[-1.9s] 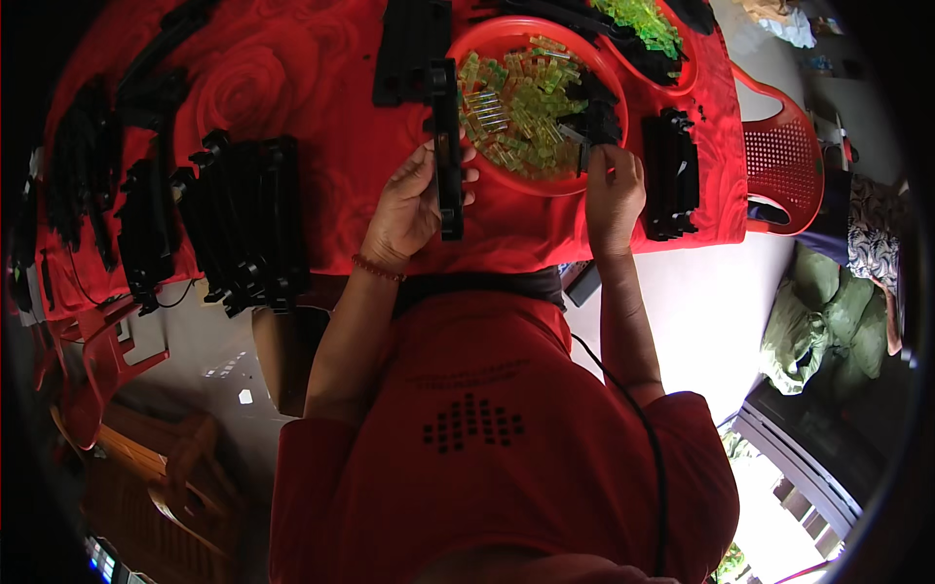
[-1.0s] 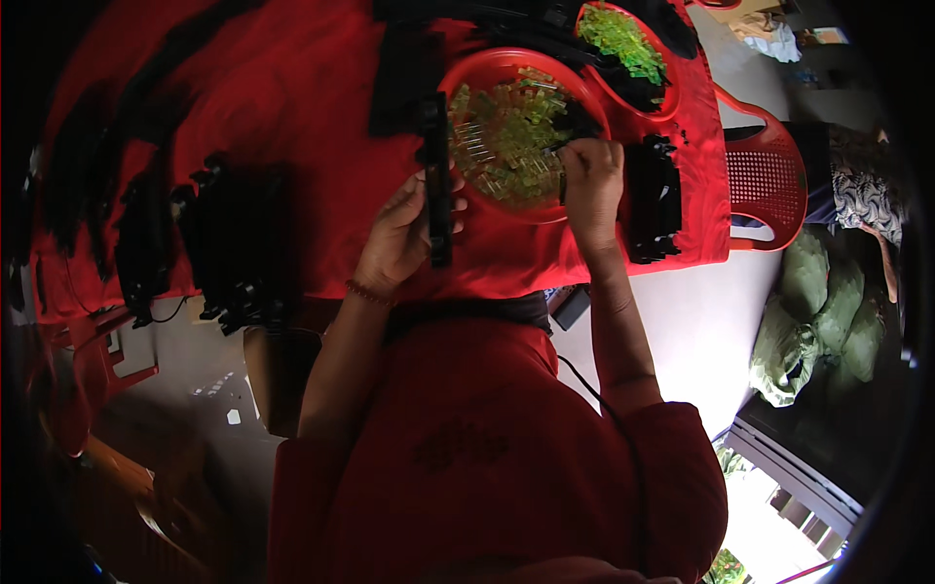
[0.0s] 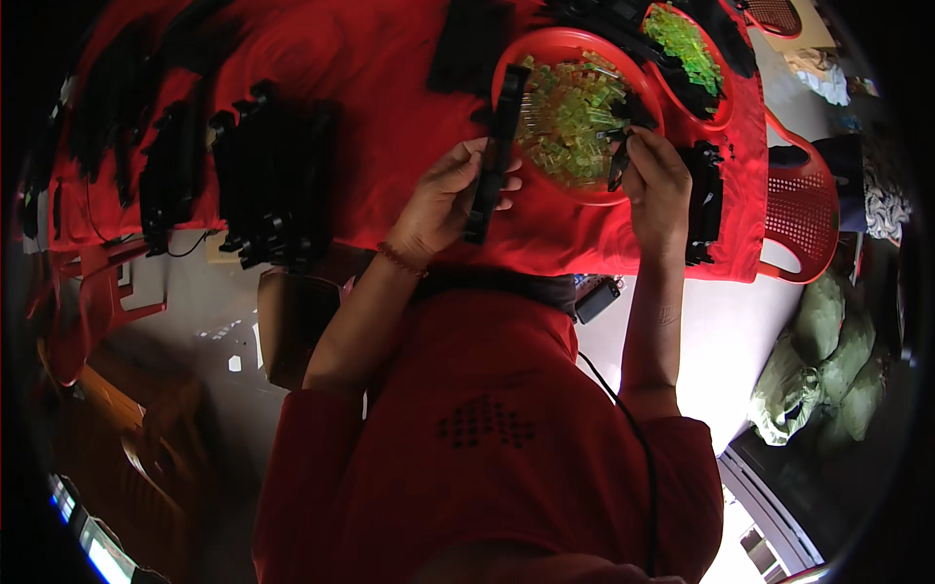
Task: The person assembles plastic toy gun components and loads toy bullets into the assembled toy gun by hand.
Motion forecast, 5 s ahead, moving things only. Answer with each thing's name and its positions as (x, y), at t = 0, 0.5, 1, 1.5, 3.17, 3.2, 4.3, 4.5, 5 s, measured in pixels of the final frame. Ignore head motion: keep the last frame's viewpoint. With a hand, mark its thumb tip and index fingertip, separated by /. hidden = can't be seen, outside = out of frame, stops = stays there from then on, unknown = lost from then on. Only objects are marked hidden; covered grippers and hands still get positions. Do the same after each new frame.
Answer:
long black plastic toy gun part: (497, 153) (514, 236) (515, 268) (492, 265) (493, 271) (492, 270) (496, 269) stops
small black plastic piece: (619, 153) (580, 237) (566, 262) (550, 271) hidden hidden hidden hidden hidden
left hand: (470, 153)/(499, 146) (483, 237)/(510, 221) (491, 277)/(517, 253) (509, 303)/(511, 260) (475, 261)/(508, 256) (475, 262)/(507, 257) (477, 268)/(510, 254) (479, 268)/(512, 254) (484, 269)/(510, 273)
right hand: (637, 142)/(628, 131) (589, 222)/(575, 203) (575, 272)/(563, 247) (558, 281)/(551, 251) (514, 292)/(497, 283) (511, 293)/(494, 283) (508, 264)/(511, 261) (504, 262)/(506, 260) (501, 257)/(507, 256)

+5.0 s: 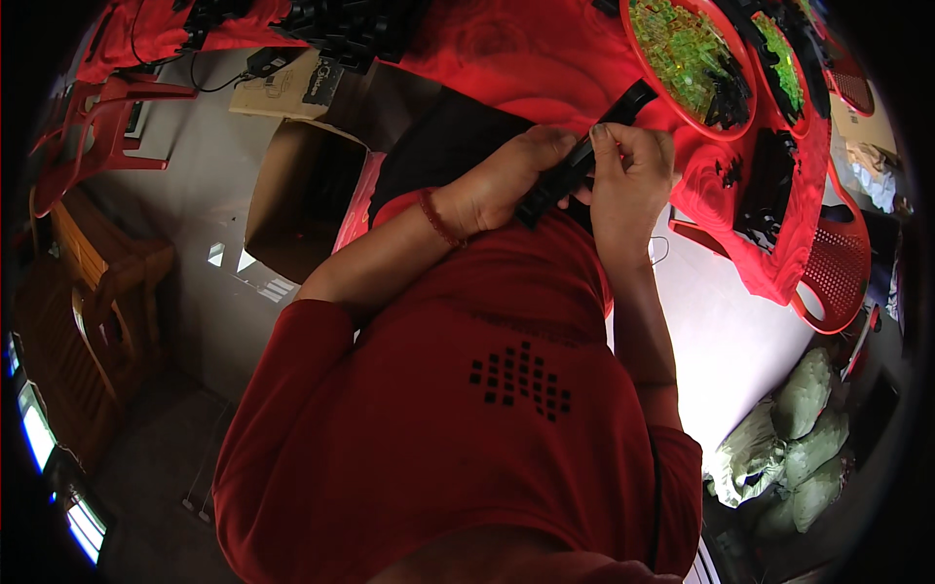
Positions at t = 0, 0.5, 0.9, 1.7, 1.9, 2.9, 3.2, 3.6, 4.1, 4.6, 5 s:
long black plastic toy gun part: (583, 153) (581, 149) (575, 147) (588, 140) (590, 140) (596, 154) (603, 148) (587, 157) (593, 149) (583, 150) (590, 129)
left hand: (575, 135)/(597, 157) (582, 158)/(566, 153) (567, 154)/(556, 144) (575, 151)/(565, 146) (578, 149)/(559, 148) (581, 162)/(587, 155) (585, 156)/(591, 148) (582, 165)/(575, 162) (583, 152)/(585, 154) (571, 151)/(579, 142) (583, 141)/(600, 99)
right hand: (596, 132)/(601, 134) (591, 135)/(598, 141) (605, 142)/(606, 130) (578, 155)/(595, 141) (570, 161)/(593, 151) (562, 179)/(598, 163) (632, 154)/(642, 145) (597, 173)/(622, 160) (631, 146)/(636, 154) (628, 154)/(632, 153) (656, 148)/(657, 128)

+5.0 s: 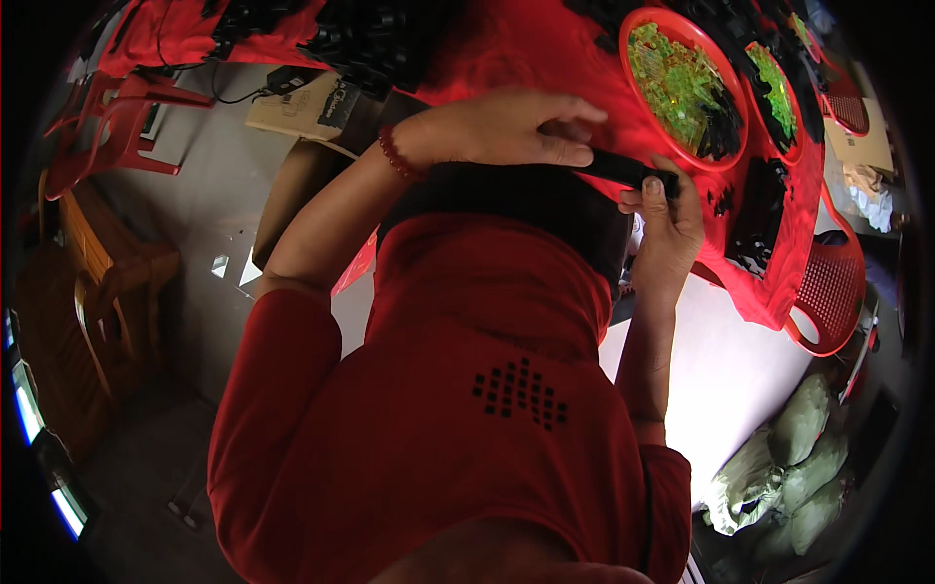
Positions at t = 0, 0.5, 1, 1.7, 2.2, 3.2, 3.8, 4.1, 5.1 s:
long black plastic toy gun part: (587, 161) (588, 121) (576, 121) (594, 167) (595, 169) (582, 165) (575, 147) stops
left hand: (579, 172)/(597, 133) (577, 114)/(583, 110) (573, 125)/(576, 92) (596, 175)/(598, 160) (594, 177)/(606, 155) (592, 167)/(589, 168) (551, 155)/(592, 129) (571, 154)/(585, 135) (575, 148)/(547, 122)
right hand: (648, 178)/(650, 159) (631, 188)/(650, 177) (620, 185)/(635, 151) (673, 167)/(681, 127) (679, 151)/(675, 120) (648, 149)/(654, 130) (658, 109)/(647, 100) (650, 105)/(641, 92) (632, 134)/(646, 101)

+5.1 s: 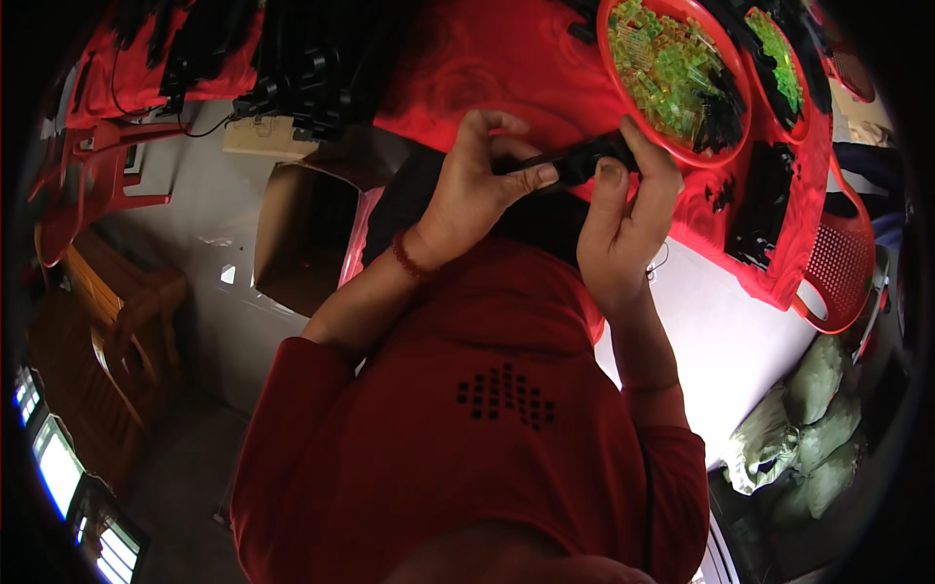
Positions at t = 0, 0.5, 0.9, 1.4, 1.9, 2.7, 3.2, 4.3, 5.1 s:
long black plastic toy gun part: (549, 168) (549, 158) (515, 112) (524, 109) (521, 113) (529, 112) (531, 113) (541, 130) (539, 132)
translucent green toy bullet: hidden hidden hidden hidden (573, 101) hidden hidden (582, 108) (574, 136)
left hand: (552, 170)/(521, 138) (533, 171)/(549, 145) (503, 121)/(506, 94) (514, 107)/(514, 86) (507, 139)/(522, 120) (509, 140)/(525, 122) (506, 138)/(524, 120) (503, 134)/(529, 88) (523, 149)/(529, 114)
right hand: (613, 166)/(630, 122) (642, 118)/(635, 98) (698, 107)/(707, 97) (685, 110)/(693, 107) (584, 109)/(583, 94) (572, 114)/(562, 105) (573, 116)/(559, 103) (603, 110)/(594, 104) (582, 142)/(588, 134)

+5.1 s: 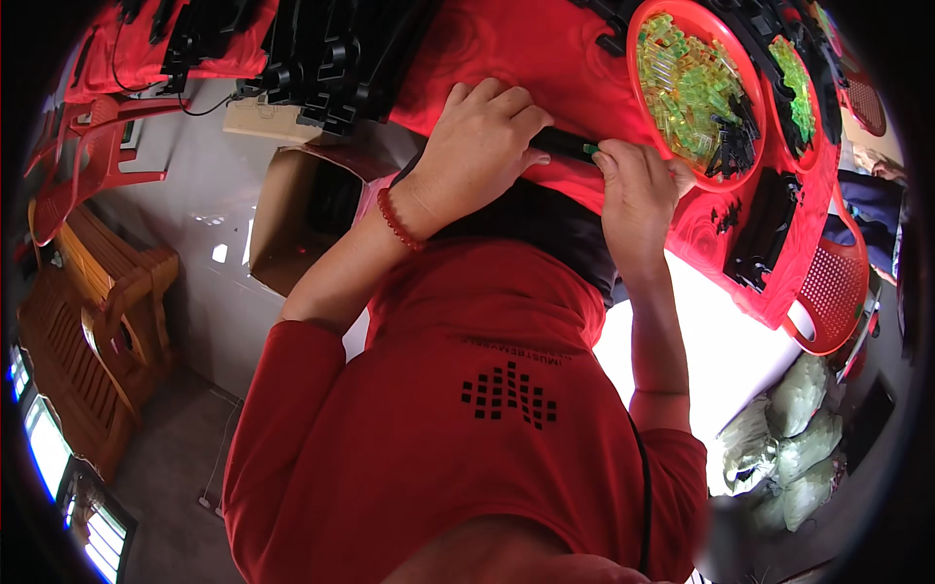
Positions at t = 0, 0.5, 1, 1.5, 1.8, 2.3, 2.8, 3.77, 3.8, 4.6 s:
long black plastic toy gun part: (555, 142) (554, 141) (553, 141) (553, 140) (550, 139) (566, 149) (598, 227) (572, 191) stops
translucent green toy bullet: (590, 149) (589, 149) (589, 149) (589, 150) (630, 138) hidden hidden hidden hidden hidden
left hand: (537, 157)/(547, 123) (538, 158)/(547, 124) (540, 160)/(549, 123) (541, 159)/(552, 122) (530, 152)/(541, 119) (538, 176)/(539, 138) (566, 191)/(593, 212) (558, 177)/(578, 182) (559, 177)/(578, 181) (553, 169)/(568, 165)
right hand: (597, 156)/(604, 149) (598, 155)/(601, 149) (599, 157)/(602, 151) (595, 155)/(598, 149) (640, 147)/(647, 139) (713, 130)/(720, 120) (698, 151)/(685, 145) (564, 218)/(595, 173) (562, 217)/(593, 172) (561, 210)/(592, 176)

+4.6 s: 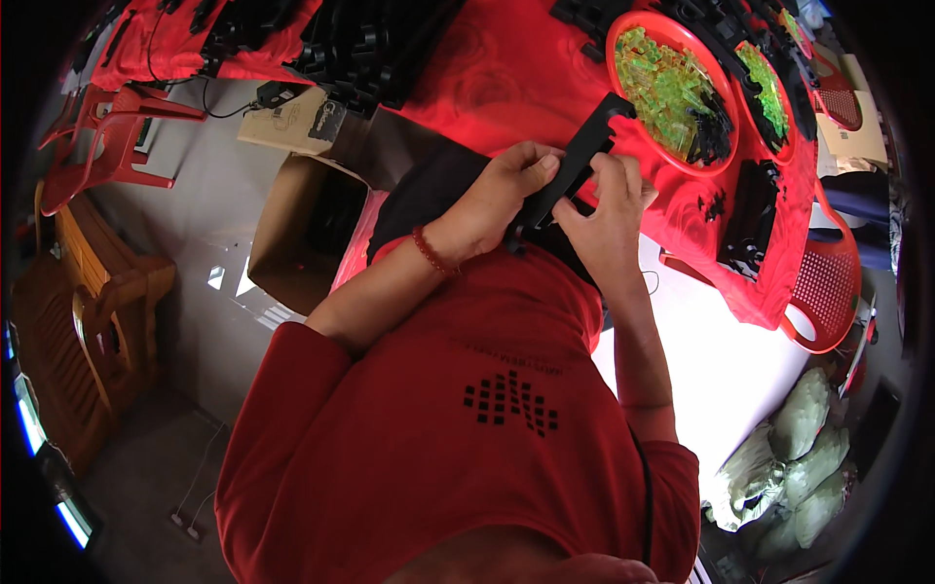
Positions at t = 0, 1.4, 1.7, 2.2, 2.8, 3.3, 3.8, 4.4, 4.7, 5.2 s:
long black plastic toy gun part: (567, 169) (583, 134) (561, 154) (559, 163) (551, 170) (554, 163) (560, 160) (556, 154) (544, 132) (511, 87)
left hand: (548, 154)/(562, 155) (543, 147)/(580, 148) (539, 130)/(586, 143) (547, 148)/(575, 168) (544, 151)/(570, 171) (567, 162)/(567, 171) (569, 161)/(569, 166) (564, 159)/(565, 166) (553, 137)/(555, 144) (525, 90)/(521, 106)
right hand: (557, 197)/(583, 160) (601, 188)/(609, 184) (560, 205)/(573, 191) (558, 196)/(579, 146) (554, 199)/(567, 153) (549, 183)/(571, 146) (552, 182)/(581, 150) (549, 180)/(576, 149) (538, 155)/(565, 123) (515, 106)/(528, 72)

